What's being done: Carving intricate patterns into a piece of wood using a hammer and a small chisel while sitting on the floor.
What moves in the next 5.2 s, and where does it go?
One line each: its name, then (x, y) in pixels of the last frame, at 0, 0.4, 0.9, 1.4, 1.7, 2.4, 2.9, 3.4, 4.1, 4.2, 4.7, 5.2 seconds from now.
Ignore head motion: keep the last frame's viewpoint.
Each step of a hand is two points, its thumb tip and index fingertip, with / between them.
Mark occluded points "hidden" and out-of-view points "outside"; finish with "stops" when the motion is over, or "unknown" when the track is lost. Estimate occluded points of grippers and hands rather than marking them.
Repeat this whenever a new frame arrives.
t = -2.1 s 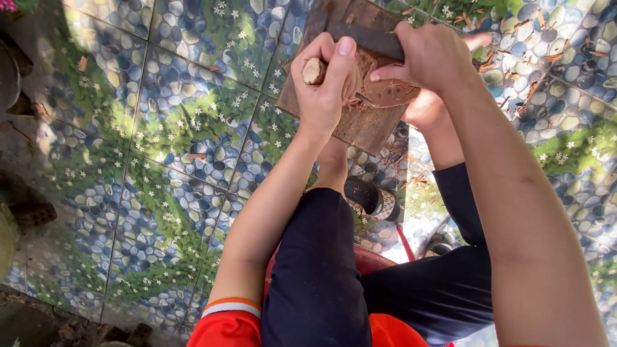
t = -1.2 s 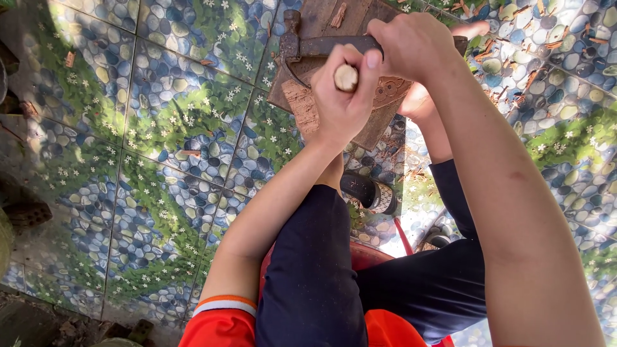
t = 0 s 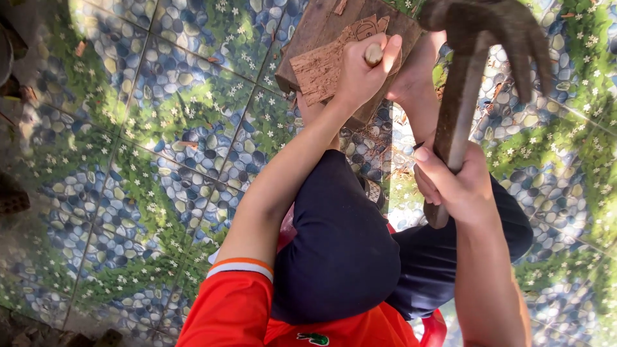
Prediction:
claw hammer: (465, 87) (454, 95) (459, 103) (461, 104) (470, 101) (514, 132) (497, 125) (419, 110) (538, 111) (522, 110) (502, 112) (425, 116)
small wooden-handled chisel: (373, 55) (363, 44) (373, 53) (383, 57) (381, 50) (384, 64) (380, 62) (379, 60) (351, 33) (349, 30) (351, 56) (362, 73)
left hand: (400, 40)/(377, 69) (388, 26)/(364, 55) (401, 37)/(373, 63) (410, 41)/(375, 63) (410, 36)/(383, 66) (408, 52)/(377, 71) (402, 52)/(378, 73) (381, 67)/(379, 77) (380, 23)/(365, 54) (374, 23)/(365, 45) (377, 39)/(351, 66) (387, 60)/(364, 82)
right hand: (416, 152)/(433, 171) (412, 153)/(427, 174) (415, 158)/(435, 185) (415, 160)/(436, 188) (420, 157)/(436, 181) (438, 175)/(449, 188) (420, 170)/(426, 182) (394, 151)/(412, 173) (467, 157)/(467, 175) (456, 159)/(461, 181) (444, 154)/(449, 170) (394, 163)/(410, 181)

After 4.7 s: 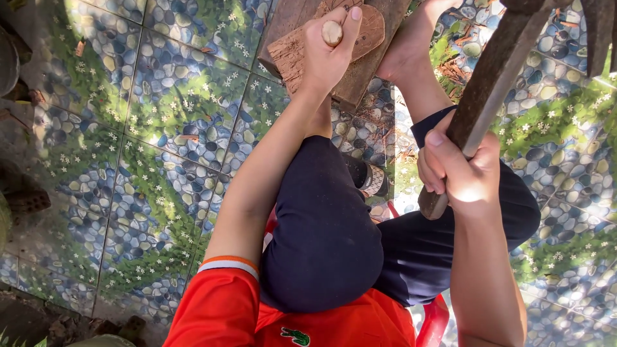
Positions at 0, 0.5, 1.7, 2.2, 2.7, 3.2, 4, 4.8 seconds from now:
claw hammer: (492, 82) (408, 93) (399, 80) (439, 69) (459, 93) (454, 131) (442, 135) (446, 177)
small wooden-handled chisel: (332, 34) (345, 51) (358, 29) (338, 2) (314, 20) (357, 80) (307, 76) (287, 45)
carved piece of wood: (326, 46) (326, 46) (326, 46) (326, 46) (326, 46) (326, 46) (324, 44) (341, 42)
left hand: (358, 12)/(333, 44) (371, 35)/(349, 61) (381, 22)/(360, 49) outside/(346, 14) outside/(325, 21) (363, 74)/(355, 79) (317, 86)/(323, 82) (313, 48)/(297, 23)
right hand: (430, 133)/(436, 151) (378, 146)/(396, 165) (376, 133)/(394, 146) (402, 110)/(414, 131) (424, 124)/(431, 137) (427, 145)/(426, 156) (421, 142)/(419, 152) (408, 193)/(404, 202)

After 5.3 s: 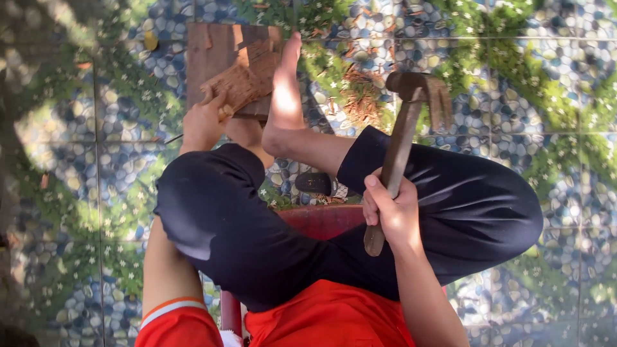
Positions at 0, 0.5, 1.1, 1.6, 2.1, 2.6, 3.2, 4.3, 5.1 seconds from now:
claw hammer: (400, 145) (369, 126) (347, 92) (348, 88) (353, 84) (366, 88) (363, 89) (370, 95) (367, 94)
small wooden-handled chisel: (212, 119) (216, 121) (212, 114) (221, 50) (242, 103) (249, 115) (251, 91) (246, 114) (230, 111)
carved piece of wood: (243, 77) (231, 85) (236, 84) (187, 56) (187, 56) (187, 56) (210, 70) (209, 56) (209, 56)
left hand: (230, 118)/(226, 94) (228, 116)/(231, 95) (215, 115)/(229, 95) (240, 36)/(233, 56) (249, 105)/(247, 97) (255, 109)/(260, 106) (255, 94)/(261, 81) (242, 101)/(242, 105) (242, 100)/(227, 106)
right hand: (368, 172)/(369, 199) (346, 162)/(352, 171) (334, 122)/(341, 137) (335, 119)/(341, 134) (340, 112)/(345, 126) (354, 112)/(358, 129) (349, 118)/(353, 134) stops

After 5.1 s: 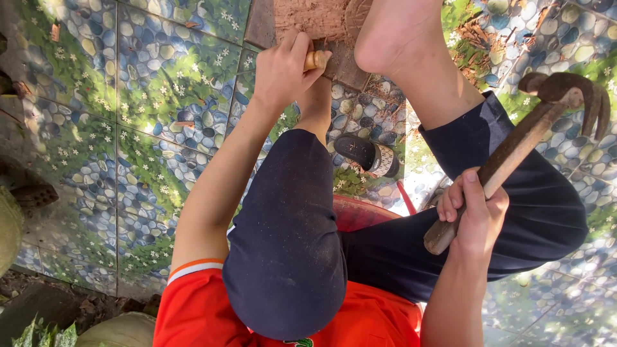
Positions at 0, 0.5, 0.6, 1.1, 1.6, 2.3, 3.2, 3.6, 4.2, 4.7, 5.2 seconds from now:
claw hammer: (513, 149) (504, 145) (506, 149) (504, 152) (513, 161) (505, 154) (513, 150) (516, 154) (510, 143) (512, 131) (480, 116)
small wooden-handled chisel: (307, 62) (320, 57) (319, 59) (300, 60) (323, 47) (293, 44) (330, 33) (331, 32) (338, 12) outside (379, 19)
left hand: (327, 52)/(304, 53) (321, 53)/(312, 50) (318, 57)/(309, 54) (309, 53)/(301, 49) (325, 48)/(321, 39) (301, 38)/(300, 34) (336, 40)/(328, 27) (335, 39)/(327, 26) outside outside (407, 7)/(375, 26)
right hand: (469, 168)/(462, 190) (459, 166)/(454, 185) (462, 168)/(457, 189) (459, 170)/(454, 195) (467, 175)/(462, 200) (459, 171)/(454, 196) (469, 170)/(464, 194) (472, 171)/(465, 195) (463, 164)/(457, 187) (469, 153)/(462, 177) (408, 164)/(417, 176)

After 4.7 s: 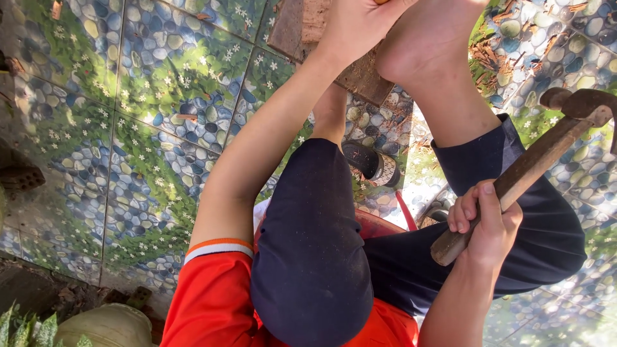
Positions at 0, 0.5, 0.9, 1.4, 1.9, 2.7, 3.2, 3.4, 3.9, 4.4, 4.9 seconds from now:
claw hammer: (530, 166) (513, 154) (589, 253) (447, 117) (493, 113) (607, 128) (603, 145) (603, 141) (594, 141) (486, 147) (426, 132)
small wooden-handled chisel: (380, 2) (414, 41) (393, 22) (396, 16) (394, 19) (385, 27) outside (333, 3) (353, 11) (378, 48) (370, 30)
left hand: outside/(372, 11) (446, 34)/(408, 47) (409, 22)/(376, 32) (421, 15)/(397, 20) (415, 13)/(393, 23) (423, 20)/(375, 36) outside/(333, 22) outside/(344, 19) outside/(354, 29) (411, 26)/(374, 56) (398, 19)/(363, 46)
right hand: (484, 182)/(475, 205) (432, 193)/(438, 204) (479, 234)/(483, 255) (408, 177)/(432, 202) (424, 173)/(440, 181) (505, 159)/(508, 168) (550, 164)/(546, 181) (546, 161)/(541, 183) (541, 160)/(535, 181) (417, 200)/(429, 222) (393, 178)/(423, 210)

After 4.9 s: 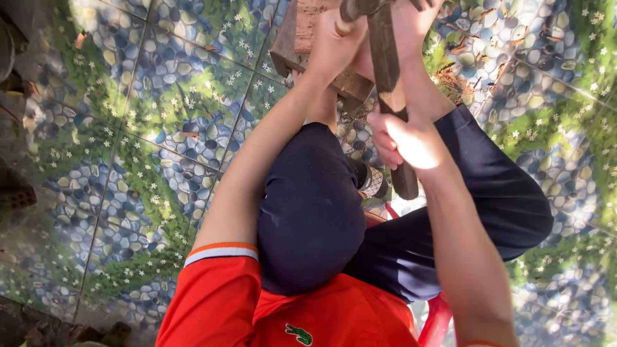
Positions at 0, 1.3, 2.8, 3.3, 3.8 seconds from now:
claw hammer: (388, 72) (483, 70) (473, 47) (469, 56) (468, 57)
left hand: (364, 18)/(339, 38) (373, 11)/(350, 29) unknown
right hand: (368, 119)/(394, 140) (410, 101)/(425, 111) (438, 81)/(442, 102) stops

